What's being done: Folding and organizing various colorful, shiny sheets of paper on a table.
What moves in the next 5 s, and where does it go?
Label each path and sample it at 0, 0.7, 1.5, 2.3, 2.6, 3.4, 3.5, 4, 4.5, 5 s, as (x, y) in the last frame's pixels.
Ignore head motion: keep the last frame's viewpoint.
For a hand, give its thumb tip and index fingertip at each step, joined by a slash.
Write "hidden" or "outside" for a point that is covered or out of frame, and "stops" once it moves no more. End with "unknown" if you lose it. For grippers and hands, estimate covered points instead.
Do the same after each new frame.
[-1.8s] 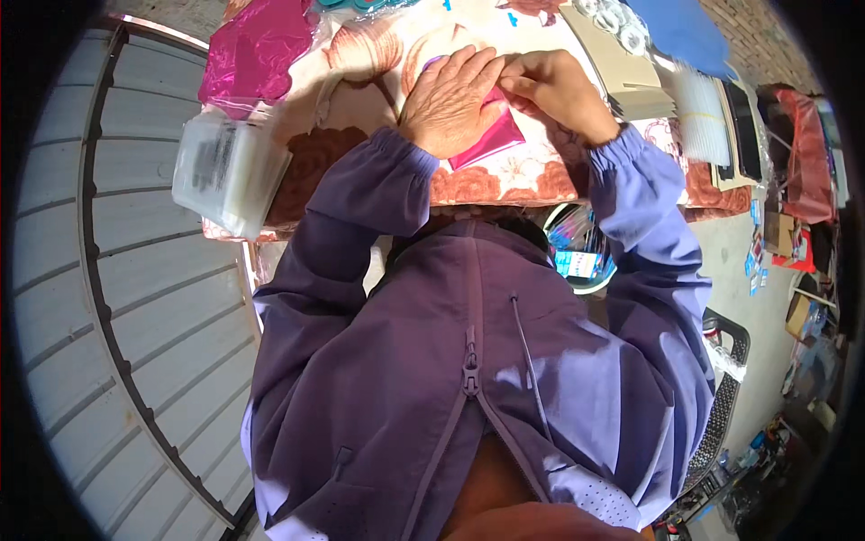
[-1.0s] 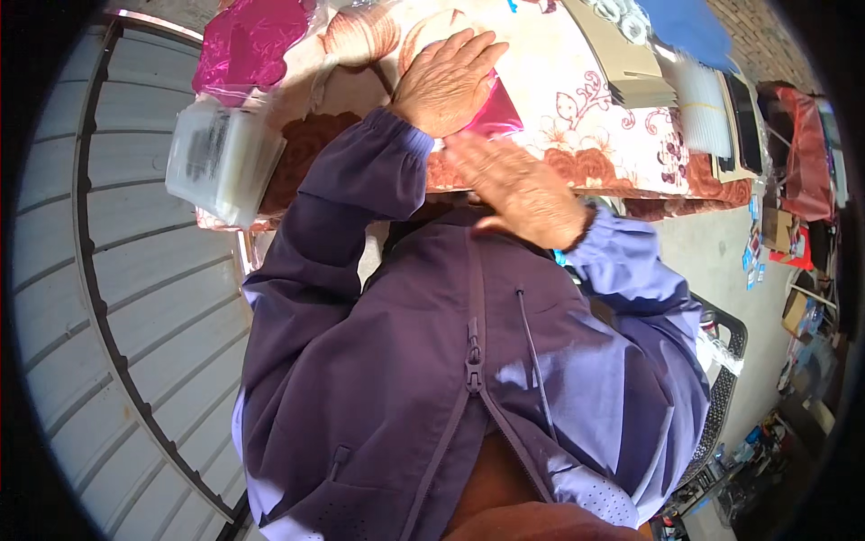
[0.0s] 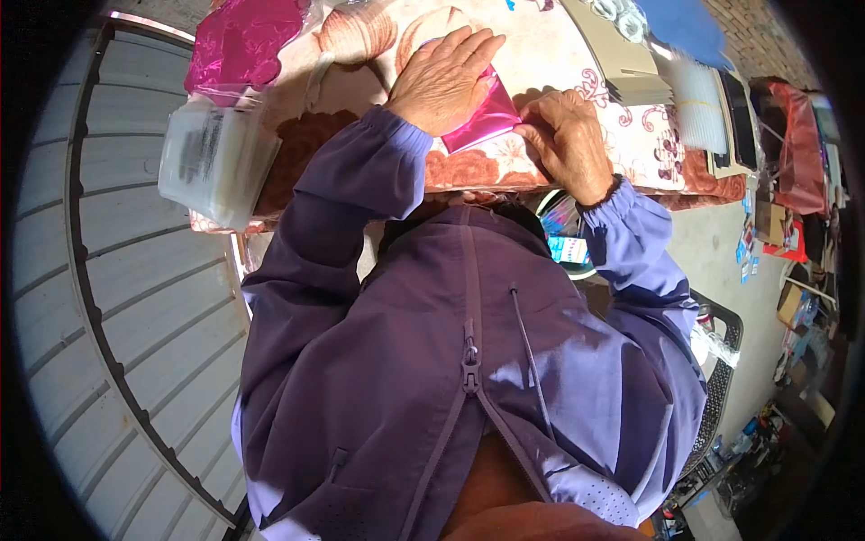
folded magenta foil sheet bundle: (482, 112) (483, 111) (473, 108) (453, 95) (455, 93) (489, 60) (502, 62) (494, 144) (489, 145) (489, 126)
left hand: (486, 79)/(499, 38) (488, 78)/(498, 37) (480, 70)/(491, 30) (428, 86)/(399, 64) (437, 86)/(408, 61) (473, 67)/(457, 29) (467, 86)/(461, 50) (473, 191)/(481, 152) (457, 186)/(470, 159) (462, 148)/(454, 151)
right hand: (519, 127)/(530, 115) (527, 135)/(522, 118) (498, 175)/(494, 90) (478, 111)/(470, 53) unknown

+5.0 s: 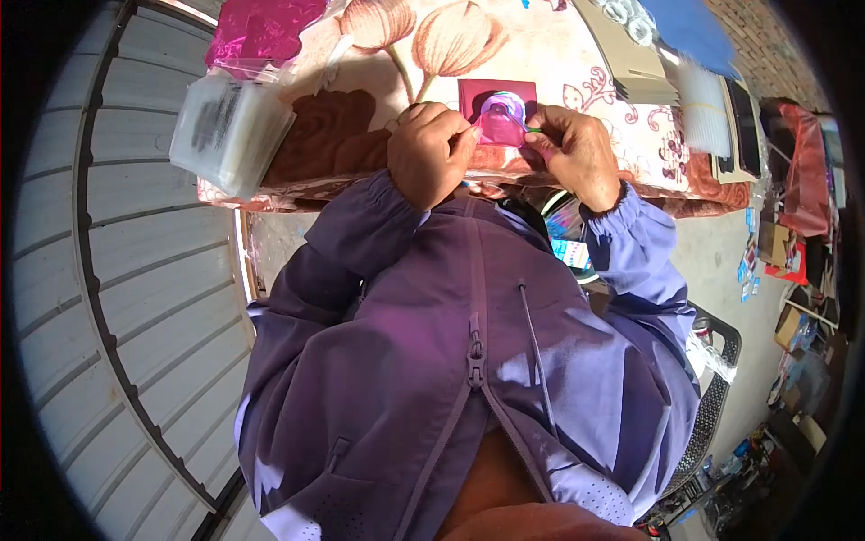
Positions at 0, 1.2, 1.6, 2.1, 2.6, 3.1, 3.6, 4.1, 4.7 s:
folded magenta foil sheet bundle: (499, 115) (524, 123) (522, 123) (521, 119) (516, 135) (503, 129) (486, 84) (480, 84) (503, 79)
left hand: (471, 135)/(464, 136) (513, 124)/(533, 85) (509, 122)/(532, 83) (506, 119)/(529, 80) (501, 135)/(527, 95) (497, 121)/(515, 92) (497, 34)/(502, 33) (496, 54)/(499, 34) (517, 88)/(507, 39)
right hand: (534, 135)/(535, 131) (540, 138)/(551, 130) (538, 134)/(548, 122) (535, 129)/(546, 119) (527, 173)/(523, 150) (515, 170)/(508, 144) (518, 64)/(517, 75) (503, 116)/(512, 74) (500, 161)/(509, 92)

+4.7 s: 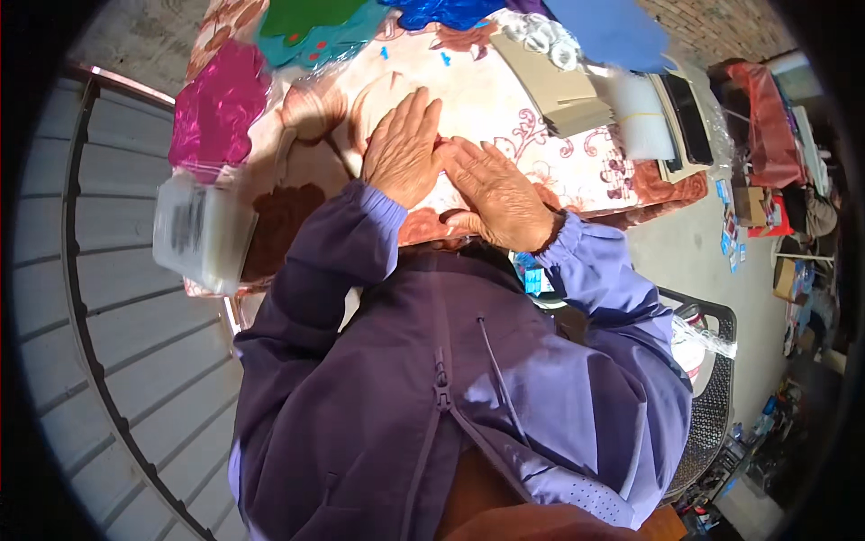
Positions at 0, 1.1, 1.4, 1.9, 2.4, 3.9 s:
folded magenta foil sheet bundle: (438, 143) (429, 165) (429, 167) (424, 174) stops
tan cardboard backing card: (545, 77) (536, 78) (535, 78) (535, 58) (536, 79) (535, 85)
left hand: (454, 147)/(436, 100) (446, 179)/(437, 113) (442, 182)/(437, 115) (438, 192)/(435, 122) stops
right hand: (448, 226)/(445, 156) (578, 115)/(568, 98) (567, 116)/(560, 102) (573, 87)/(572, 80) (562, 129)/(556, 121) (563, 117)/(554, 114)

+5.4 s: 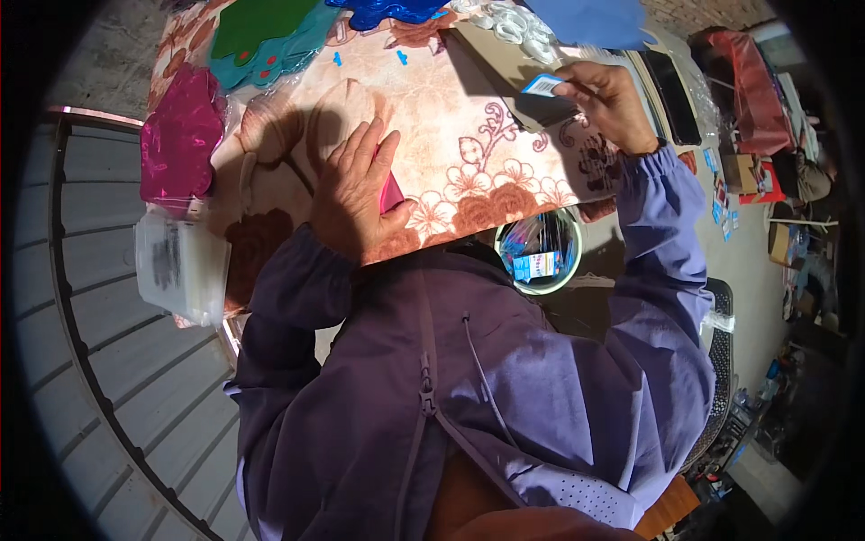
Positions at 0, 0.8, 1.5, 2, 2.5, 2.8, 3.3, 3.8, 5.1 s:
folded magenta foil sheet bundle: (389, 192) (390, 191) (394, 190) (394, 187) (393, 191) (382, 213) (362, 244) (359, 242) (333, 152)
tan cardboard backing card: (508, 62) (403, 61) (319, 194) (388, 125) (421, 119) (409, 134) (309, 154) (299, 146) (299, 146)
tan cardboard backing card: hidden hidden hidden (417, 114) (446, 109) (439, 128) (432, 110) (461, 119) (461, 119)
left hand: (405, 206)/(397, 136) (408, 202)/(391, 134) (416, 203)/(392, 137) (414, 196)/(392, 133) (412, 203)/(393, 136) (400, 224)/(389, 153) (383, 255)/(370, 187) (382, 253)/(357, 180) (311, 172)/(317, 164)
right hand: (556, 89)/(550, 81) (502, 96)/(500, 75) (470, 210)/(453, 194) (477, 148)/(473, 138) (493, 159)/(494, 154) (480, 173)/(478, 163) (432, 189)/(414, 170) (435, 227)/(409, 202) (387, 167)/(350, 145)

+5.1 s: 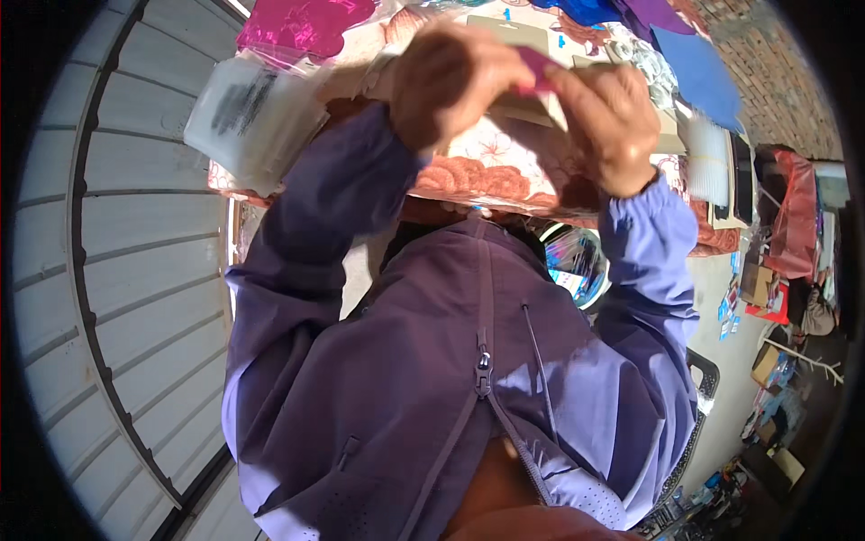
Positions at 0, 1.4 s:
left hand: (498, 76)/(514, 72) (513, 100)/(528, 56)
right hand: (556, 111)/(548, 75) (538, 111)/(531, 100)

